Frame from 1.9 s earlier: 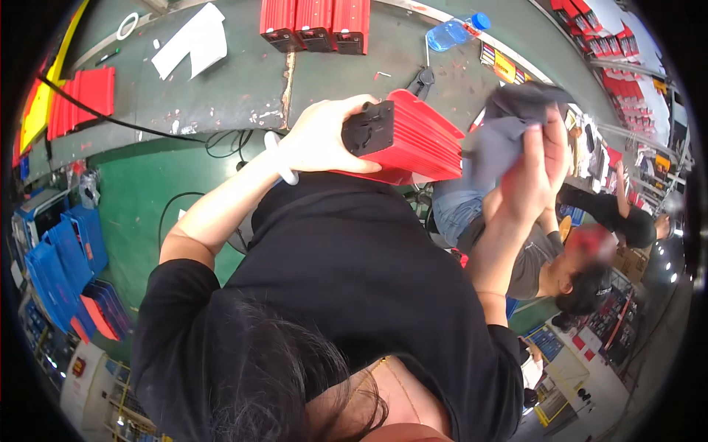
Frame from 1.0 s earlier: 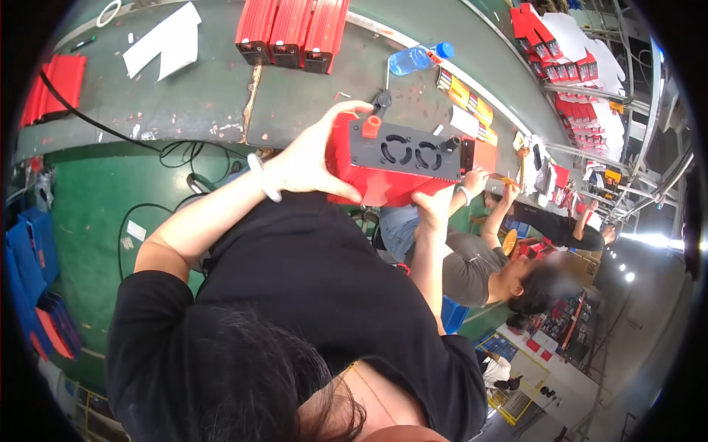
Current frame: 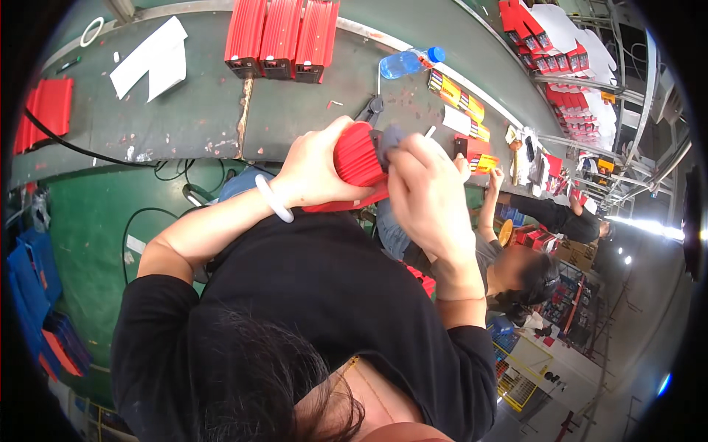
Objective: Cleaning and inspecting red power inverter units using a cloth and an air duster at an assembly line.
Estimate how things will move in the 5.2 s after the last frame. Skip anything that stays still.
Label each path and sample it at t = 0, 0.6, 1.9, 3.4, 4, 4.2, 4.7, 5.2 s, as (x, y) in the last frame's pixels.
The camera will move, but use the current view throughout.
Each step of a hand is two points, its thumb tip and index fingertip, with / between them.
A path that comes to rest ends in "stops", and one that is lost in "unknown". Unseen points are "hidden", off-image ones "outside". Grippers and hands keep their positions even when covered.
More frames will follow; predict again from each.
red power inverter: (360, 164) (371, 153) (435, 70) (383, 144) (367, 164) (396, 170) (431, 167) (444, 179)
dark gray cloth: (387, 144) (431, 198) (441, 136) (396, 175) hidden hidden hidden (462, 160)
white marker with red cap: (429, 133) (429, 133) (429, 133) (429, 133) (406, 121) (392, 100) (392, 91) (392, 91)
left hand: (371, 190)/(359, 134) (367, 176)/(353, 117) (414, 30)/(413, 38) (357, 123)/(343, 118) (308, 169)/(299, 136) (340, 191)/(318, 134) (381, 187)/(370, 131) (408, 187)/(404, 151)
right hand: (400, 170)/(396, 161) (446, 182)/(441, 176) (487, 122)/(472, 101) (416, 140)/(392, 142) (393, 124)/(398, 125) (380, 103)/(386, 103) (406, 139)/(397, 141) (461, 168)/(468, 154)

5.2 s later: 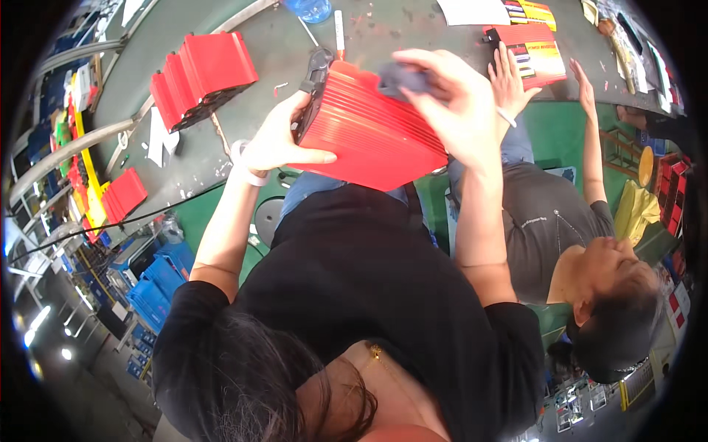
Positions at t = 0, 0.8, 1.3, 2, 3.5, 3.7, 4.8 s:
red power inverter: (371, 130) (414, 69) (418, 47) stops
red power inverter: (219, 66) (219, 66) (219, 66) (245, 89) (283, 201) (285, 201) (280, 203)
dark gray cloth: (403, 80) (467, 81) (326, 70) hidden hidden hidden hidden
black air duster gun: (319, 61) (319, 61) (319, 61) hidden (333, 195) (318, 204) (315, 197)
left hand: (334, 160)/(328, 109) (402, 71)/(388, 57) (371, 97)/(367, 95) (225, 137)/(190, 104) (285, 217)/(265, 205) (286, 217)/(267, 205) (281, 217)/(261, 209)
right hand: (417, 91)/(406, 65) (470, 83)/(480, 72) (300, 48)/(312, 31) (260, 71)/(271, 71) (339, 214)/(351, 213) (326, 218)/(336, 216) (329, 209)/(340, 203)

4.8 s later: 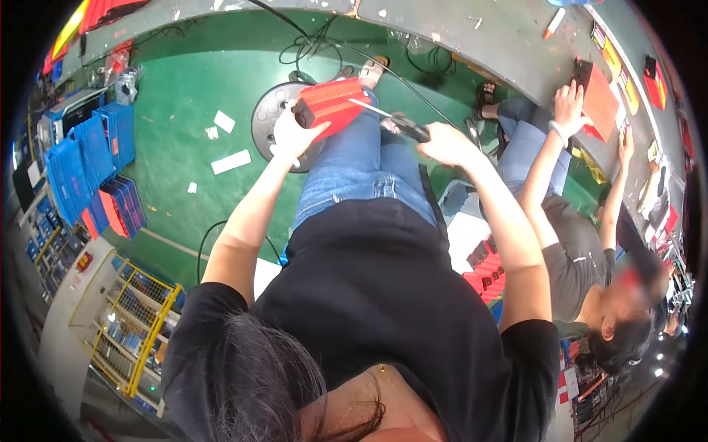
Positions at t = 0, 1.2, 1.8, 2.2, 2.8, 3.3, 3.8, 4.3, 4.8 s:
red power inverter: (331, 106) (308, 109) (293, 112) (395, 59) (462, 73) (466, 90) (478, 99) (491, 109) (511, 132)
dark gray cloth: hidden hidden hidden hidden (504, 69) (565, 127) (535, 112) (533, 104) (584, 89)
black air duster gun: (409, 127) (400, 129) (479, 69) outside stops
left hand: (327, 123)/(301, 99) (282, 105)/(293, 111) (266, 106)/(273, 99) (368, 39)/(369, 30) (458, 59)/(454, 49) (461, 77)/(458, 59) (472, 102)/(480, 53) (481, 131)/(500, 74) (482, 146)/(505, 90)
right hand: (421, 151)/(429, 151) (411, 150)/(411, 145) (464, 89)/(459, 93) (521, 6)/(535, 24) (515, 89)/(518, 76) (568, 143)/(574, 132) (531, 154)/(536, 139) (537, 142)/(539, 122) (609, 129)/(618, 111)

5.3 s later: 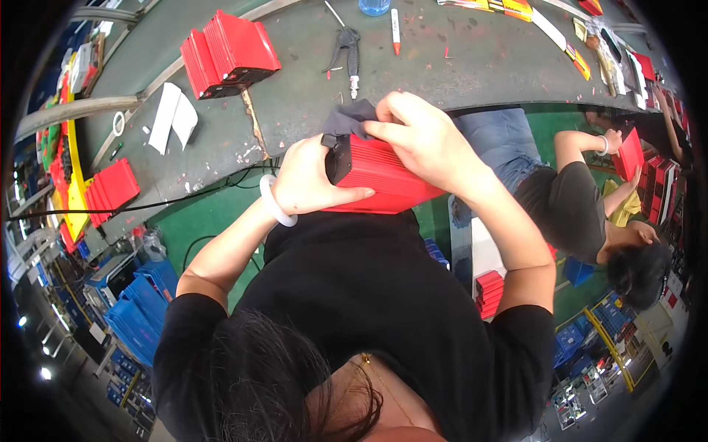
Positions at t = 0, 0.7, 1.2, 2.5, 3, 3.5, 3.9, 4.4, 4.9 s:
red power inverter: (382, 175) (367, 107) (370, 75) (378, 34) (358, 88) (365, 92) (376, 102) (398, 73) (397, 72)
dark gray cloth: (350, 119) (447, 142) (460, 75) (397, 161) (471, 125) (462, 55) (468, 98) (475, 159) (459, 170)
left hand: (366, 193)/(355, 143) (314, 99)/(332, 97) (315, 63)/(341, 64) (313, 31)/(344, 32) (301, 72)/(343, 62) (301, 67)/(335, 62) (314, 72)/(343, 76) (342, 47)/(363, 50) (323, 61)/(356, 59)
right hand: (391, 139)/(379, 127) (450, 138)/(449, 133) (456, 87)/(461, 72) (416, 162)/(409, 149) (497, 110)/(497, 102) (442, 106)/(441, 81) (456, 130)/(459, 121) (503, 117)/(502, 110) (472, 129)/(485, 104)

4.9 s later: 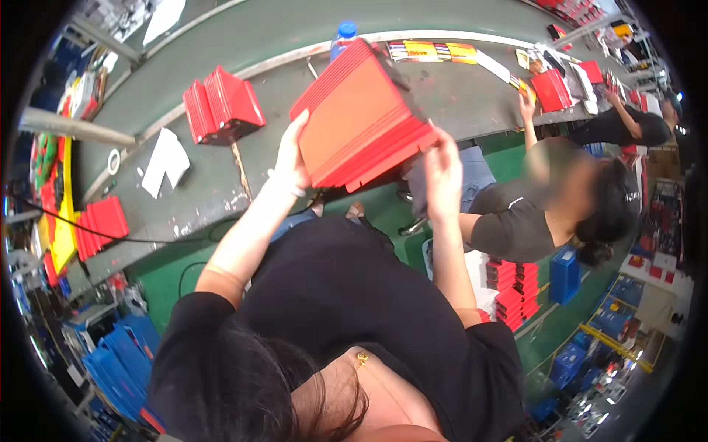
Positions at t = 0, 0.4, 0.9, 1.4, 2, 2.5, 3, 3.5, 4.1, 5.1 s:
red power inverter: (360, 116) (371, 122) (395, 123) (391, 119) (416, 94) (425, 88) (435, 93) (417, 88) (470, 106) (470, 106)
red power inverter: (234, 102) (234, 102) (234, 102) (234, 102) (234, 102) (234, 102) (234, 102) (234, 102) (249, 98) (257, 208)
dark gray cloth: (416, 186) (403, 195) (407, 195) (401, 191) (424, 139) (437, 123) (447, 127) (420, 132) hidden hidden
left hand: (303, 111)/(328, 111) (301, 115)/(331, 109) (327, 89)/(364, 99) (339, 93)/(368, 106) (280, 155)/(304, 164) (255, 151)/(269, 154) (253, 138)/(240, 141) (256, 169)/(253, 172) (253, 162)/(249, 157) (244, 227)/(235, 202)
right hand: (421, 149)/(429, 129) (372, 202)/(419, 148) (438, 138)/(414, 132) (429, 135)/(421, 123) (439, 103)/(426, 108) (442, 86)/(431, 88) (450, 102)/(444, 108) (417, 108)/(412, 109) (267, 93)/(273, 94) (328, 127)/(346, 124)

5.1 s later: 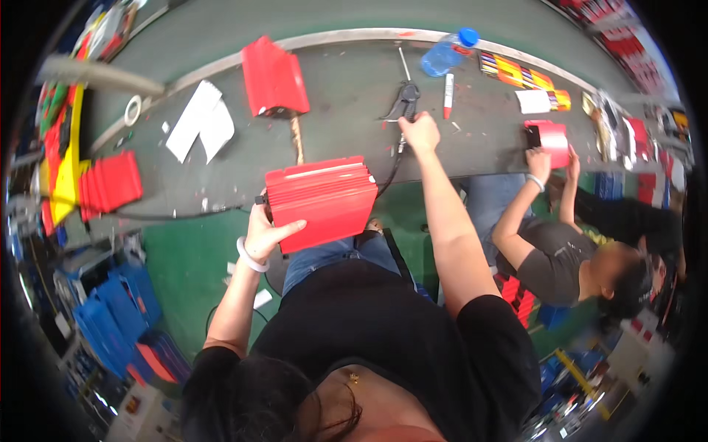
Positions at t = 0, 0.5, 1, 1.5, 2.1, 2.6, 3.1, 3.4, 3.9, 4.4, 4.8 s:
red power inverter: (321, 203) (309, 248) (300, 264) (302, 259) (300, 266) (307, 264) (297, 265) (297, 267) (295, 264) (287, 265) (298, 271)
dark gray cloth: hidden (405, 252) hidden hidden hidden hidden hidden hidden hidden hidden (411, 170)
black air duster gun: (407, 102) (424, 206) (374, 257) (371, 254) (370, 256) (367, 257) (377, 245) (372, 269) (372, 248) (376, 257) (384, 122)
left hand: (305, 226)/(294, 191) (314, 272)/(288, 250) (305, 280)/(284, 268) (308, 277)/(286, 266) (305, 283)/(286, 272) (310, 281)/(290, 270) (300, 281)/(282, 271) (300, 283)/(281, 273) (272, 276)/(279, 272) (267, 278)/(275, 274) (275, 286)/(279, 274)
right hand: (401, 119)/(418, 120) (408, 244)/(398, 233) (384, 273)/(390, 270) (382, 275)/(388, 271) (383, 270)/(388, 266) (381, 271)/(385, 265) (387, 265)/(392, 261) (387, 277)/(387, 270) (388, 258)/(384, 250) (388, 267)/(378, 258) (380, 148)/(390, 153)

